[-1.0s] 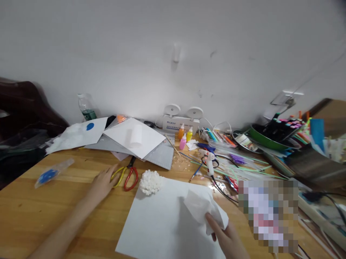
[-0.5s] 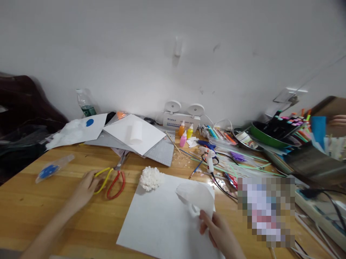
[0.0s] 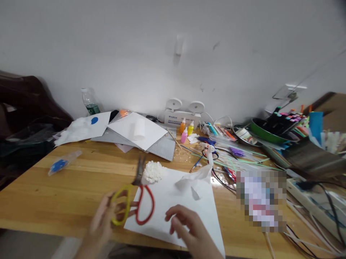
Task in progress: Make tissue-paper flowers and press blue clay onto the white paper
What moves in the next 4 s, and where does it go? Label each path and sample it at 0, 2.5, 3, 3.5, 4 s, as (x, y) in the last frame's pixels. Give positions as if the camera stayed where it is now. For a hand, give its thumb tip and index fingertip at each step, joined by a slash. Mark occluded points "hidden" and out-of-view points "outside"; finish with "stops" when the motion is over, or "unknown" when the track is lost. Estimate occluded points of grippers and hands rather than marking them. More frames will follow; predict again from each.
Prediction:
red and yellow scissors: (136, 194) hidden (200, 192) (215, 196) hidden
white tissue sheet: (195, 181) hidden (148, 152) (154, 159) (150, 164)
white hot glue gun: (210, 153) (210, 153) (195, 152) (198, 153) (209, 144)

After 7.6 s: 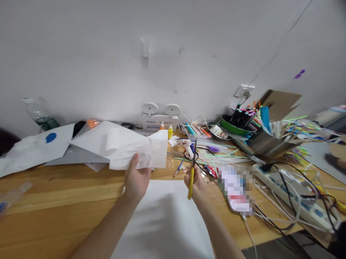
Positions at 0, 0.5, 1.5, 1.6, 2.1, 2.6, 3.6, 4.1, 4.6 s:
red and yellow scissors: (192, 171) (183, 173) (166, 176) (166, 176) (166, 176) (166, 177) (165, 175) (168, 174) (171, 173)
white tissue sheet: (139, 152) (135, 141) (147, 146) (148, 146) (148, 147) (149, 147) (147, 146) (150, 147) (156, 149)
left hand: (137, 152)/(136, 144) (133, 142)/(135, 133) (144, 146)/(151, 138) (144, 146)/(153, 139) (146, 146)/(155, 139) (147, 146)/(154, 138) (146, 146)/(150, 137) (148, 146)/(154, 138) (154, 150)/(165, 143)

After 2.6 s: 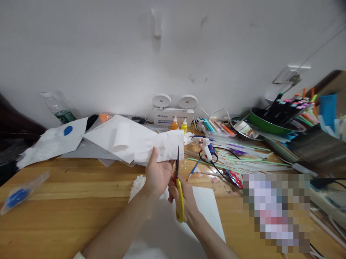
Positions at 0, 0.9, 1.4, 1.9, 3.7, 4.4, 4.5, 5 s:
red and yellow scissors: (178, 183) (176, 180) (180, 180) (184, 180) (188, 180) (188, 180) (188, 180) (191, 178)
white tissue sheet: (158, 147) (156, 146) (159, 147) (166, 150) hidden (168, 152) (168, 152) (171, 154)
left hand: (155, 146)/(164, 137) (154, 145)/(160, 135) (156, 146)/(164, 137) (164, 150)/(178, 143) unknown

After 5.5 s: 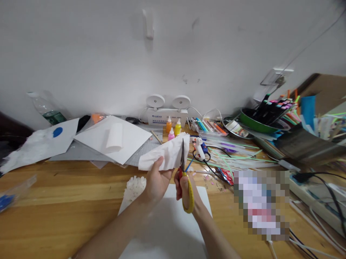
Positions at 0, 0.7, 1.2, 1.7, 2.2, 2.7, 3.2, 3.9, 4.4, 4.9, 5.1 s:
red and yellow scissors: (184, 177) (182, 183) (173, 189) (175, 188) (175, 186) (175, 186) (177, 186) (178, 184) (179, 183) stops
white tissue sheet: (163, 154) (155, 153) (141, 158) (146, 160) (145, 160) (146, 164) (147, 165) (148, 168) (149, 168) (149, 172) (149, 174)
left hand: (163, 155)/(167, 144) (103, 162)/(130, 150) (135, 151)/(135, 143) (139, 156)/(139, 148) (138, 154)/(136, 149) (140, 157)/(141, 152) (142, 157)/(142, 153) (144, 160)/(145, 156) (143, 161)/(145, 157) unknown
right hand: (182, 177)/(176, 186) (183, 186)/(179, 198) (175, 189)/(166, 201) (179, 191)/(171, 200) (174, 188)/(173, 199) (181, 189)/(169, 200) (178, 187)/(175, 202) (184, 188)/(173, 198) (176, 181)/(177, 199) (181, 185)/(175, 196) (180, 183)/(177, 198)

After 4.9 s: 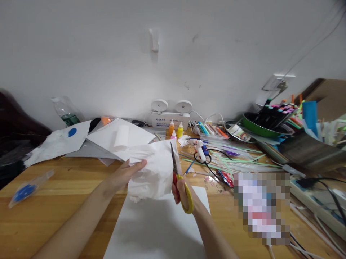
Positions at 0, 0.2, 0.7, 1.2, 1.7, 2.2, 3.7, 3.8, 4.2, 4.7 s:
red and yellow scissors: (180, 179) (179, 179) (179, 180) (179, 182) (180, 180) (181, 180) hidden (187, 170) (195, 210) (204, 197)
white tissue sheet: (151, 168) (152, 170) (151, 171) (151, 172) (150, 172) (150, 175) (135, 137) (135, 137) (132, 139) (132, 139)
right hand: (179, 179)/(174, 191) (178, 178)/(176, 193) (186, 181)/(175, 199) (183, 185)/(175, 195) (182, 180)/(177, 194) (181, 180)/(178, 194) unknown

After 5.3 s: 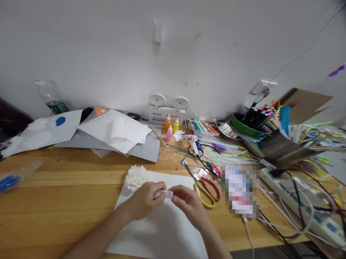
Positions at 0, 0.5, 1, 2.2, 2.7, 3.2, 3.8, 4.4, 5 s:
narrow white tissue strip: (166, 194) (165, 179) (163, 176) (161, 161) (163, 165) (164, 167) (162, 168) stops
left hand: (165, 194)/(162, 200) (165, 179)/(164, 186) (164, 177)/(163, 182) (159, 161)/(160, 163) (162, 166)/(166, 167) (162, 169)/(166, 169) (160, 169)/(161, 170) (159, 170)/(160, 172) (160, 171)/(163, 173)
right hand: (171, 196)/(168, 192) (169, 180)/(168, 182) (167, 176)/(167, 177) (164, 165)/(164, 165) (166, 167)/(166, 168) (167, 168)/(166, 168) (166, 170)/(166, 171) (166, 170)/(166, 172) (165, 172)/(163, 174)

